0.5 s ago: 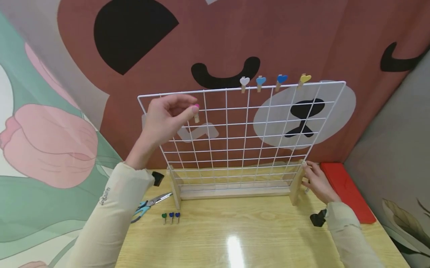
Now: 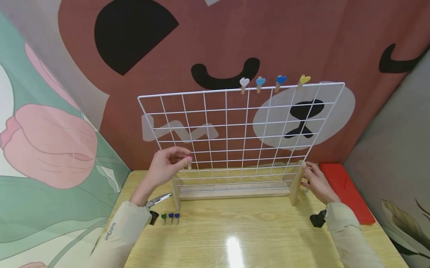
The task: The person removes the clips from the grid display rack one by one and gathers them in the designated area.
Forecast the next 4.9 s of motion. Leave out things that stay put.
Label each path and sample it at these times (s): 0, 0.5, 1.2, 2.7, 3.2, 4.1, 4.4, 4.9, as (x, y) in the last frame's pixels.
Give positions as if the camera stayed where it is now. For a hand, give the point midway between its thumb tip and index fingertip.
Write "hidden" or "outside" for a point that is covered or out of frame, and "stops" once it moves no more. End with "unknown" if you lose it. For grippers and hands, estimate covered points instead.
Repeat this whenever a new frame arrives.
pink heart clip: (189, 162) (172, 188) (153, 210) (157, 221) stops
left hand: (193, 158) (174, 185) (157, 203) (158, 219) (157, 220) (161, 174) (170, 149) (202, 117)

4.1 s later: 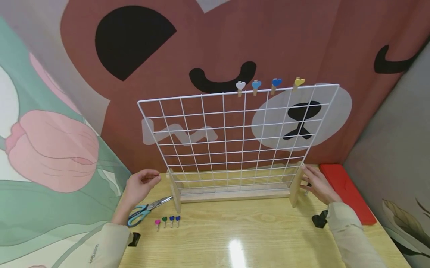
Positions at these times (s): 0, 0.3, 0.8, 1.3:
left hand: (161, 176) (169, 152) (200, 120) (224, 88)

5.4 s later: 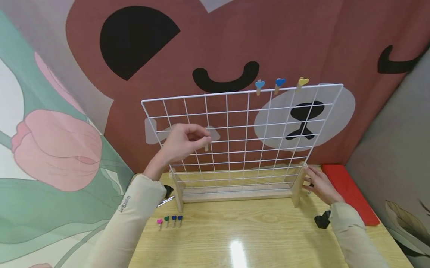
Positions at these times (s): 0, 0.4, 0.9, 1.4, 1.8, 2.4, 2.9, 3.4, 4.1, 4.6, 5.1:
white heart clip: (207, 144) (207, 168) (199, 186) (190, 213) (181, 225) (179, 231) stops
left hand: (211, 140) (212, 166) (204, 182) (194, 209) (184, 221) (183, 227) (179, 232) (180, 231) (178, 217) (196, 179) (218, 143)

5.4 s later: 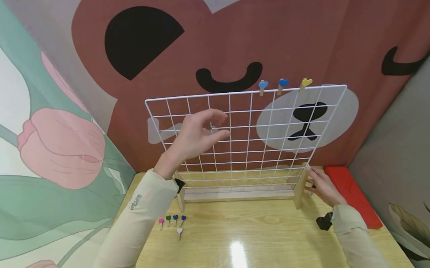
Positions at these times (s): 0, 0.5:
left hand: (230, 126) (251, 99)

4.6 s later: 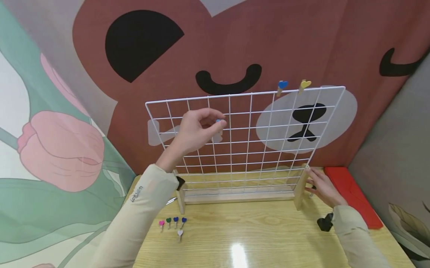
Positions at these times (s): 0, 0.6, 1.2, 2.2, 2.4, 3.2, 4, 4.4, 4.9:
light blue heart clip: (220, 127) (208, 157) (195, 179) (177, 219) (171, 226) (173, 237) stops
left hand: (227, 122) (213, 152) (200, 176) (179, 214) (175, 222) (176, 234) (174, 232) (171, 224) (181, 196)

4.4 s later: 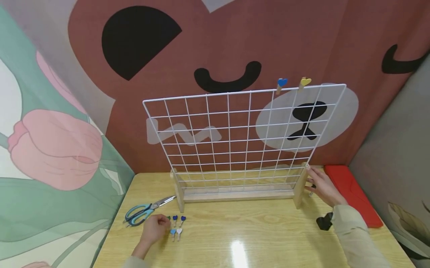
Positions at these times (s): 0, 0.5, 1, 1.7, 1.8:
left hand: (170, 223) (180, 195) (203, 168) (236, 130) (240, 126)

